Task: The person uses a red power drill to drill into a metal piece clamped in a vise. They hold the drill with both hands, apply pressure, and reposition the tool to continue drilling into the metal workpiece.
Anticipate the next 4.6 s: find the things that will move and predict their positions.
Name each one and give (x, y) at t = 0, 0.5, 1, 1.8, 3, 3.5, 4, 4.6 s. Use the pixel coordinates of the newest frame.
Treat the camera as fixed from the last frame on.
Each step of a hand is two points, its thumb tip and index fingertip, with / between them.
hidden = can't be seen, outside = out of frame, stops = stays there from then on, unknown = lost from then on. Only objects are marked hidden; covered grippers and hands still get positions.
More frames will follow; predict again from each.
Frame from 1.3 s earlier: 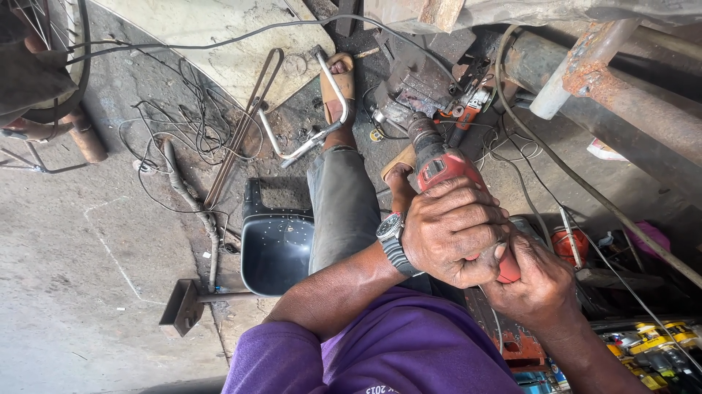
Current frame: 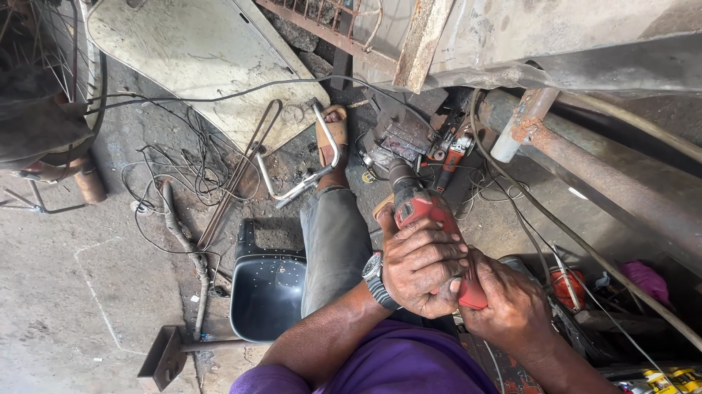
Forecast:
left hand: (460, 282)/(469, 268) (449, 292)/(458, 276) (452, 285)/(462, 270) stops

